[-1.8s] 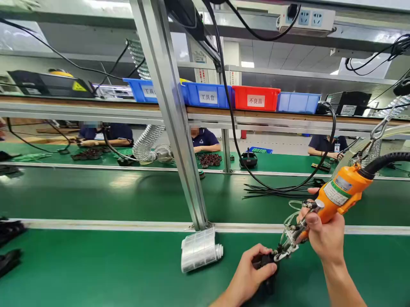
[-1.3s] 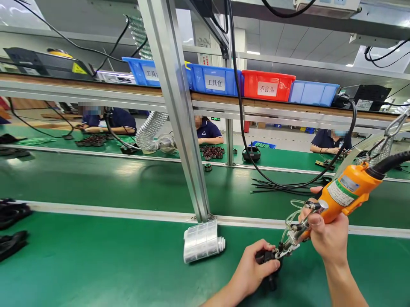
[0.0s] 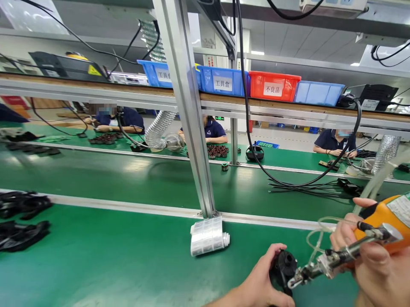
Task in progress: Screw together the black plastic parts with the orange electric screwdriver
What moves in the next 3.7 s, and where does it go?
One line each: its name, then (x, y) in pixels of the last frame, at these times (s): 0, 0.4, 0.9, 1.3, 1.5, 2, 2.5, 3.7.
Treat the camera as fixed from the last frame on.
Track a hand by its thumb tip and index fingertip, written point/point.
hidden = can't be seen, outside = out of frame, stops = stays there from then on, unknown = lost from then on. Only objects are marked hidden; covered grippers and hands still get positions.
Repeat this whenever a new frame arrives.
orange electric screwdriver: (323, 212) (328, 216) (321, 219) (305, 220) (320, 220) (351, 206) (335, 208) hidden
black plastic housing: (284, 271) (283, 274) (281, 275) (282, 279) (281, 271) (275, 255) (275, 257) (286, 271)
left hand: outside/(288, 252) outside/(290, 250) outside/(294, 249) outside/(298, 251) (284, 303)/(286, 244) (276, 253)/(269, 225) (282, 262)/(272, 248) (298, 300)/(291, 259)

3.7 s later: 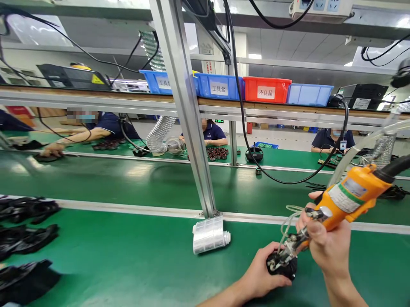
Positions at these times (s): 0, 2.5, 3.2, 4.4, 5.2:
orange electric screwdriver: hidden (350, 210) (318, 204) (329, 213) (300, 213)
black plastic housing: (283, 264) (275, 222) stops
black plastic housing: hidden (263, 257) (268, 253) (280, 267) (279, 269)
left hand: (295, 292)/(289, 254) (276, 268)/(270, 243) (281, 261)/(276, 241) (293, 300)/(291, 248) (297, 304)/(298, 247)

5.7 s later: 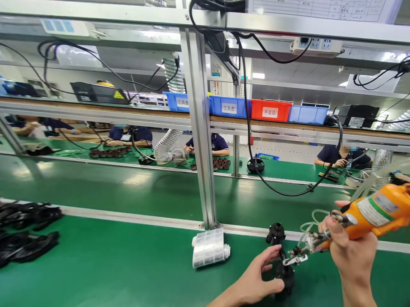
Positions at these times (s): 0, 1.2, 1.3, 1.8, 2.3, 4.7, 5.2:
orange electric screwdriver: (356, 222) (318, 221) (318, 223) (337, 219) (328, 224) hidden hidden
black plastic housing: (284, 275) (274, 274) (274, 275) (275, 279) (282, 284) (290, 256) (290, 256)
left hand: (282, 292)/(281, 249) (287, 294)/(282, 265) (287, 293)/(282, 265) outside/(280, 267) outside/(286, 270) (280, 302)/(276, 272) (279, 293)/(278, 270)
right hand: (326, 219)/(340, 208) (290, 225)/(301, 219) (289, 225)/(301, 219) (310, 219)/(322, 210) (298, 228)/(308, 210) unknown

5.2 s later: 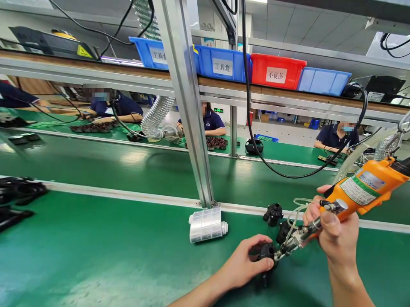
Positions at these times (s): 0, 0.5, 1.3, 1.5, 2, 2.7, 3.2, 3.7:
orange electric screwdriver: hidden (320, 204) (385, 225) (369, 224) (313, 227) (397, 234) (369, 217) (342, 217)
black plastic housing: (264, 258) (266, 258) (278, 274) (277, 280) (277, 285) (283, 273) (267, 263) (263, 265)
left hand: (274, 267)/(273, 247) (274, 267)/(276, 249) outside/(283, 255) outside/(288, 262) outside/(296, 262) (269, 303)/(276, 245) (271, 274)/(261, 243) (278, 284)/(268, 255)

